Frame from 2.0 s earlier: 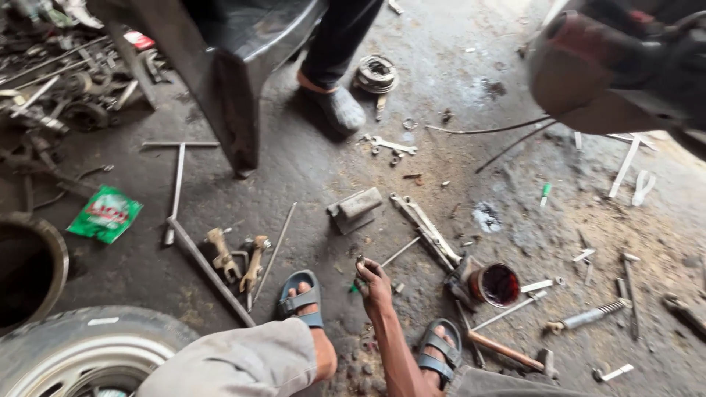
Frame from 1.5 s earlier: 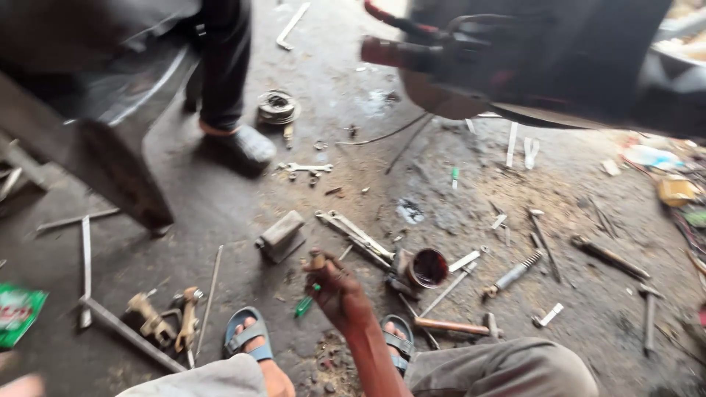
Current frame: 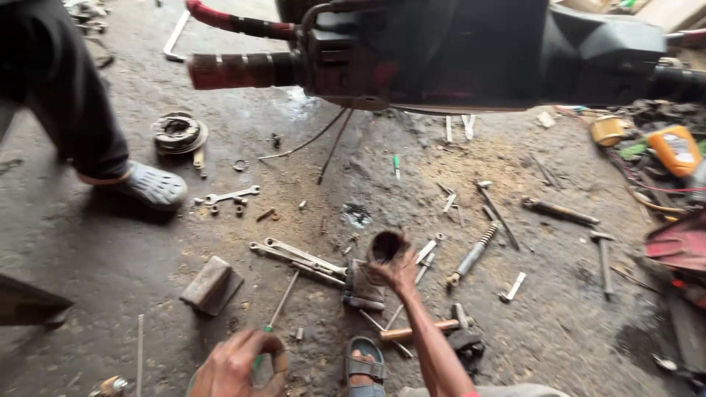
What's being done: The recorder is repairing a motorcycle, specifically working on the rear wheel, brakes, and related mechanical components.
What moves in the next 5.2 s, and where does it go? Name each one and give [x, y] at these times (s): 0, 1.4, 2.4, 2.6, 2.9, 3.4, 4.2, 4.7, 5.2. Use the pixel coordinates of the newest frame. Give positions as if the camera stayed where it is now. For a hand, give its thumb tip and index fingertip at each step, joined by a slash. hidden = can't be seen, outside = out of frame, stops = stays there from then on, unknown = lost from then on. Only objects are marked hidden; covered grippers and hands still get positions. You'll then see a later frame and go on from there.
small cylindrical metal bushing: [280, 362] hidden outside outside outside [314, 396] [281, 361] stops
brown cloth rag with dark cuff: [363, 283] [295, 317] [312, 350] [313, 353] [320, 353] [321, 318] [312, 339] [309, 329] [300, 337]
left hand: [279, 366]/[276, 342] [304, 383]/[284, 351] outside/[284, 384] outside/[285, 390] outside/[291, 392] outside/[312, 388] [287, 370]/[276, 349] stops
right hand: [367, 263]/[406, 227] [313, 351]/[295, 313] [327, 348]/[310, 344] [326, 344]/[305, 344] [329, 345]/[314, 345] [325, 335]/[302, 326] [353, 285]/[357, 273] [338, 309]/[345, 298] [333, 297]/[336, 293]

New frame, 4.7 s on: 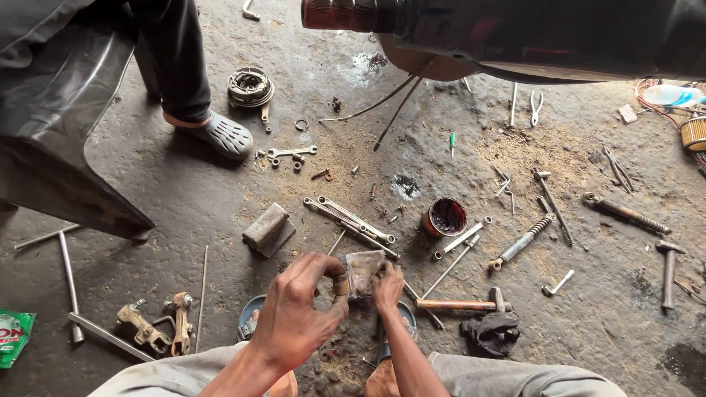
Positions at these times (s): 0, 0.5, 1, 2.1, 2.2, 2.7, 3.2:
brown cloth rag with dark cuff: [364, 272] [360, 273] [362, 273] [317, 291] [297, 306] [295, 309] [241, 328]
left hand: [345, 298]/[339, 276] [344, 297]/[339, 278] [342, 297]/[339, 278] [344, 302]/[335, 277] [341, 302]/[332, 277] [348, 313]/[335, 293] [353, 322]/[345, 306]
right hand: [375, 276]/[384, 267] [374, 264]/[377, 260] [375, 267]/[375, 265] [371, 291]/[358, 267] [376, 293]/[361, 264] [362, 289]/[360, 293] [370, 284]/[354, 272]

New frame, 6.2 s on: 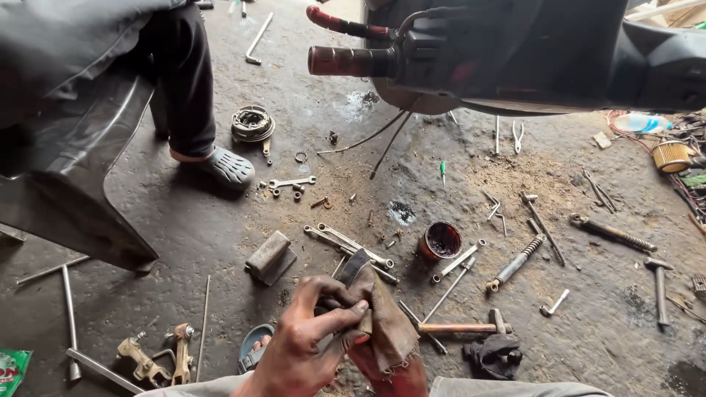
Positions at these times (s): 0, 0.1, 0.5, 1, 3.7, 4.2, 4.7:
small cylindrical metal bushing: [365, 320] [369, 318] [377, 319] [366, 318] [349, 318] stops
brown cloth rag with dark cuff: hidden [384, 308] [396, 309] [400, 314] hidden [373, 321] [364, 310]
left hand: [361, 338]/[365, 308] [362, 338]/[354, 294] [337, 326]/[341, 315] [383, 347]/[365, 310] [349, 327]/[345, 318] [342, 311]/[345, 316] [337, 302]/[347, 306]

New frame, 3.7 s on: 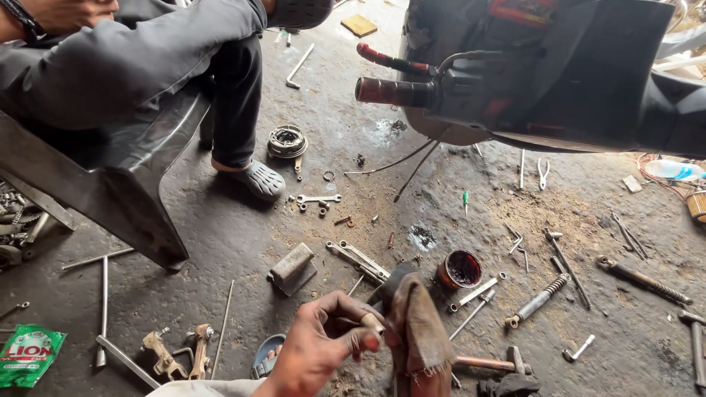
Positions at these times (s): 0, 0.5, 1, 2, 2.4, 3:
brown cloth rag with dark cuff: hidden [389, 334] [387, 318] [396, 330] [395, 338] [410, 328]
left hand: [372, 332]/[369, 324] [365, 317]/[367, 323] [361, 309]/[369, 313] [376, 357]/[378, 333] [383, 355]/[369, 332] [375, 337]/[380, 340]

